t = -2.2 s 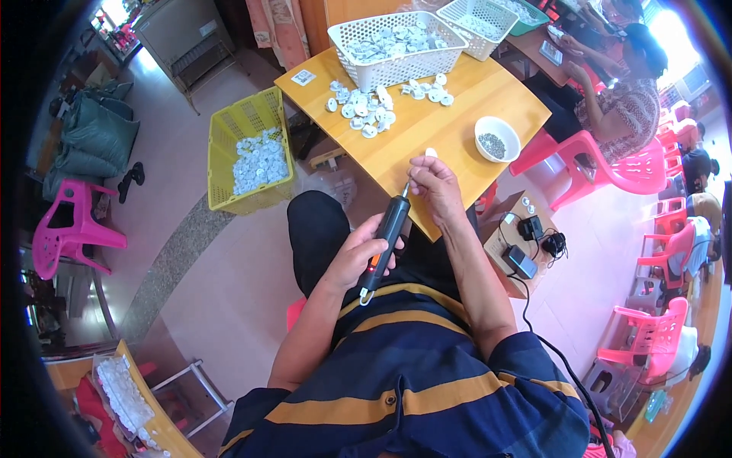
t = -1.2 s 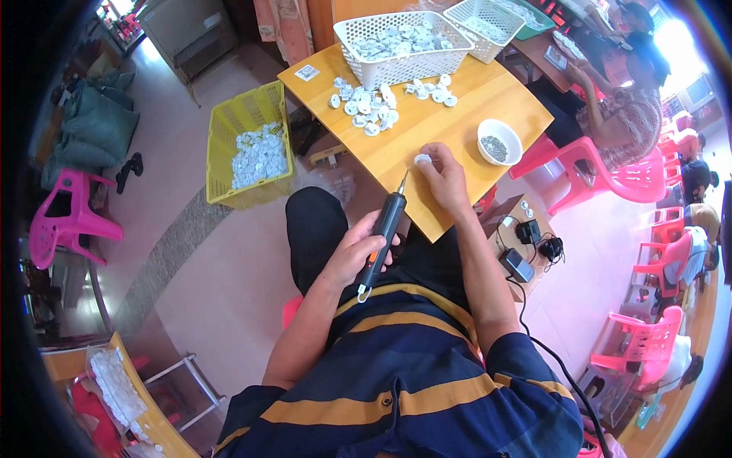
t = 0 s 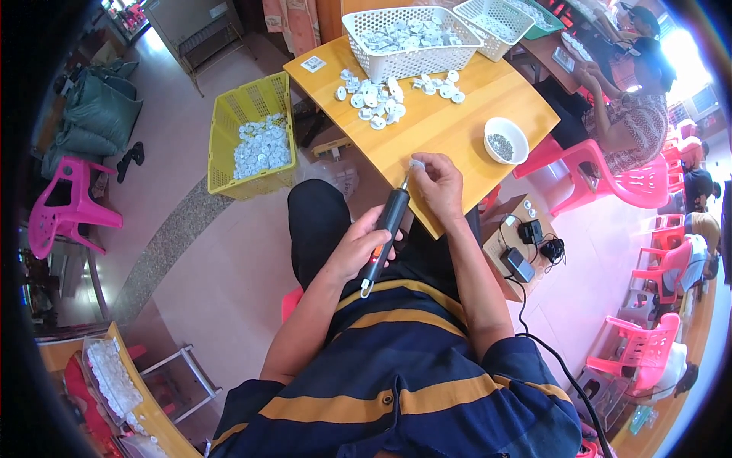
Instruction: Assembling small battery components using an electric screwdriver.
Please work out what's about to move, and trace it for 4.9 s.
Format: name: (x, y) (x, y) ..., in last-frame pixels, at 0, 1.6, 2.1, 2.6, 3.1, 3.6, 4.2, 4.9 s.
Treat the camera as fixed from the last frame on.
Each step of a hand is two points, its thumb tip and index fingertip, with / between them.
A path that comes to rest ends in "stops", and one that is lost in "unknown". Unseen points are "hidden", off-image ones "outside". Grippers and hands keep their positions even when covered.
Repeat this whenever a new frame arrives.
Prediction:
black electric screwdriver: (387, 235) (387, 234) (386, 235) (386, 236) (385, 236) (387, 231) (391, 227) (416, 196)
white round battery component: (416, 166) (416, 165) (415, 166) (413, 168) (412, 169) (414, 165) (417, 164) (483, 123)
left hand: (389, 236)/(396, 209) (387, 234)/(395, 210) (387, 235)/(395, 211) (388, 234)/(395, 213) (388, 236)/(394, 212) (389, 231)/(394, 207) (392, 224)/(394, 201) (419, 204)/(420, 179)
right hand: (416, 167)/(416, 159) (415, 166)/(413, 157) (415, 168)/(412, 160) (414, 170)/(411, 163) (412, 172)/(408, 164) (413, 170)/(409, 161) (411, 165)/(408, 157) (477, 122)/(476, 115)

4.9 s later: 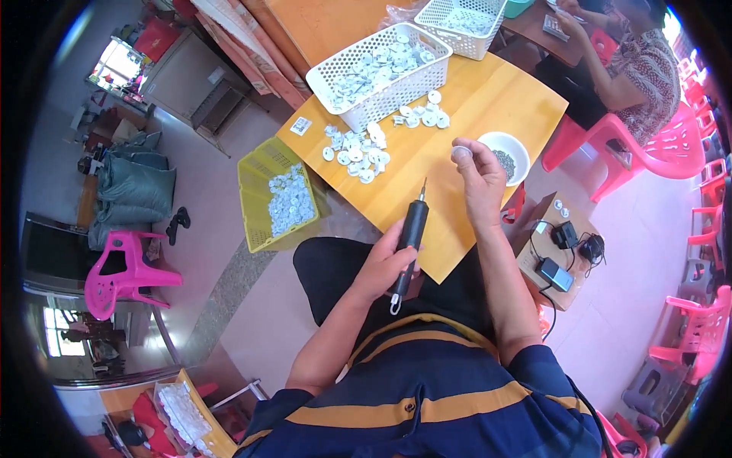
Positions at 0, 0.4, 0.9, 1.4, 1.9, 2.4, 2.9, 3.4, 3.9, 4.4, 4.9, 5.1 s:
black electric screwdriver: (408, 247) (438, 211) (422, 207) stops
large bunch of white battery components: (358, 152) (358, 152) (354, 146) (354, 146) (361, 152) (358, 155) (359, 155) (365, 154) (377, 141) (386, 142) (370, 137) (381, 136)
left hand: (414, 253)/(417, 223) (443, 217)/(433, 194) (398, 174)/(383, 143) (397, 174)/(383, 138) (396, 186)/(378, 142) (374, 181)/(336, 134) (363, 165)/(345, 128) (366, 148)/(349, 135) (369, 135)/(371, 131) (379, 133)/(381, 127) (363, 131)/(368, 125) (373, 130)/(380, 126)
right hand: (458, 151)/(457, 142) (412, 138)/(408, 129) (414, 149)/(409, 142) (405, 155)/(401, 149) (397, 155)/(397, 138) (368, 161)/(384, 120) (370, 193)/(375, 135) (369, 165)/(371, 135) (384, 134)/(383, 127) (389, 127)/(385, 127) (374, 126)/(374, 125) (384, 125)/(384, 123)

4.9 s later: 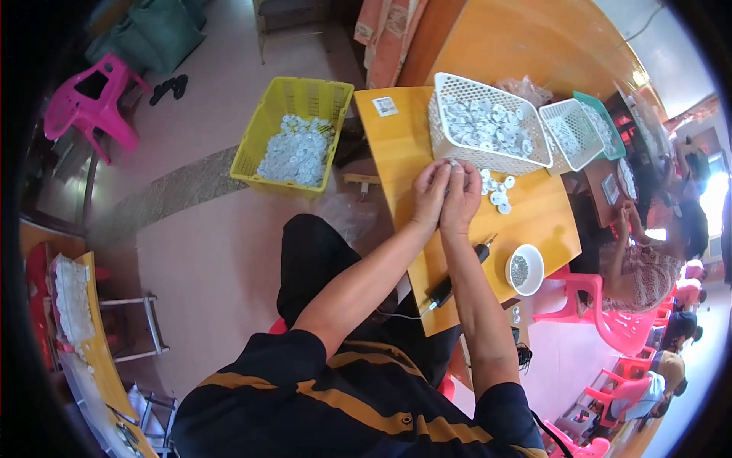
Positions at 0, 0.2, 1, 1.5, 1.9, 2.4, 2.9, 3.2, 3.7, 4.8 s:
large bunch of white battery components: (450, 179) (456, 183) (404, 128) (286, 143) hidden hidden hidden hidden hidden hidden
small bunch of white battery components: (498, 191) (498, 191) (498, 191) (498, 191) (498, 191) (498, 191) (498, 191) (498, 191) (498, 191) (473, 200)
left hand: (445, 167)/(449, 163) (451, 172)/(456, 171) (397, 118)/(406, 114) (255, 122)/(253, 120) (295, 199)/(296, 179) (292, 203)/(298, 189) (300, 202)/(298, 188) (361, 193)/(366, 169) (344, 191)/(349, 172) (454, 213)/(468, 190)
right hand: (455, 169)/(452, 166) (461, 175)/(460, 171) (412, 120)/(409, 116) (308, 118)/(314, 103) (434, 182)/(429, 173) (446, 182)/(447, 171) (444, 175)/(445, 172) (449, 170)/(443, 168) (421, 193)/(422, 186) (464, 201)/(466, 189)

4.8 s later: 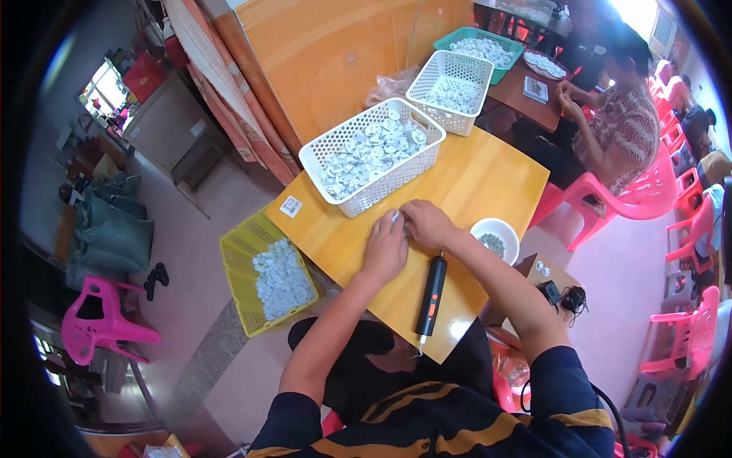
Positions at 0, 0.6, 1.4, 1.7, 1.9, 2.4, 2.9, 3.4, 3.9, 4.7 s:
small bunch of white battery components: (403, 223) (405, 243) (405, 243) (405, 243) (405, 243) (405, 243) (405, 243) hidden hidden hidden
large white perforated basket: (372, 156) (374, 154) (380, 155) (382, 161) (380, 163) (386, 160) (385, 161) (385, 164) (390, 163) (392, 158)
left hand: (404, 242)/(400, 215) (329, 169)/(325, 179) (333, 198)/(325, 187) (334, 203)/(323, 189) (334, 204)/(320, 190) (341, 200)/(323, 185) (344, 208)/(325, 192) (346, 237)/(323, 217) (399, 261)/(358, 230) (358, 241)/(326, 224)
right hand: (406, 224)/(402, 212) (402, 149)/(405, 160) (399, 177)/(390, 175) (406, 184)/(401, 178) (408, 189)/(406, 182) (410, 193)/(406, 194) (416, 200)/(412, 203) (434, 194)/(431, 201) (490, 177)/(496, 166) (447, 150)/(451, 137)

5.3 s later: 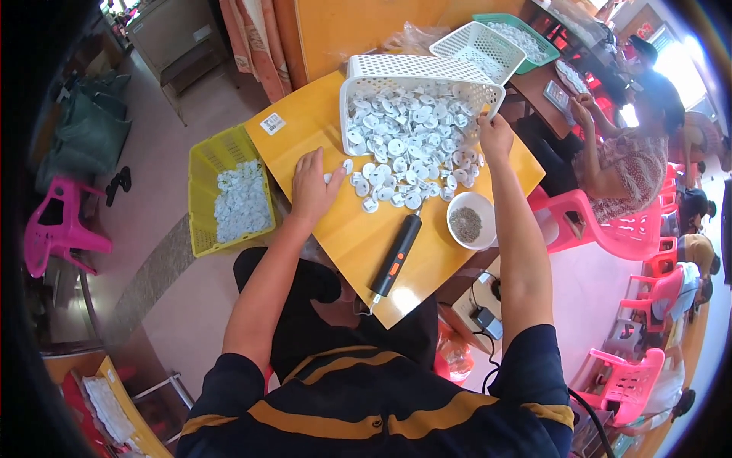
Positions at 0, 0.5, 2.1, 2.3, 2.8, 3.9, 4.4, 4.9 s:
black electric screwdriver: (397, 255) (397, 255) (397, 255) (401, 256) (377, 271) (349, 336) stops
left hand: (340, 171)/(319, 148) (362, 178)/(354, 154) (362, 191)/(354, 164) (409, 255)/(394, 214) (384, 264)/(390, 248) (345, 338)/(357, 316) (338, 336)/(351, 311) (338, 336)/(351, 311)
right hand: (480, 116)/(483, 116) (483, 127)/(486, 122) (456, 208)/(457, 197) (480, 207)/(481, 196) (461, 209)/(463, 207) (435, 203)/(437, 196) (435, 197)/(438, 191) (432, 191)/(436, 188)

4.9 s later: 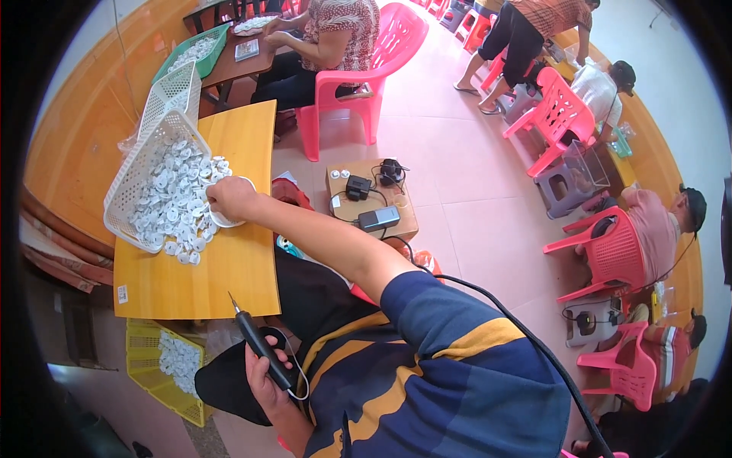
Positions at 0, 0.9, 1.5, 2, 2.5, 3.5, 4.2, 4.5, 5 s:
black electric screwdriver: (264, 349) (268, 348) (269, 347) (277, 340) (276, 339) (274, 340) (268, 339) stops
white round battery component: hidden hidden hidden (193, 260) (193, 260) (193, 260) (193, 260) (195, 257) (213, 261)
pinch of small screws: (213, 199) (217, 289) (224, 287) (229, 283) (230, 281) (224, 291) hidden hidden hidden
right hand: (216, 208)/(217, 204) (209, 285)/(208, 285) (215, 278)/(212, 276) (223, 277)/(220, 276) (224, 274)/(220, 273) (219, 287)/(215, 282) (208, 260)/(200, 252) (203, 256)/(196, 249) (214, 245)/(210, 246)

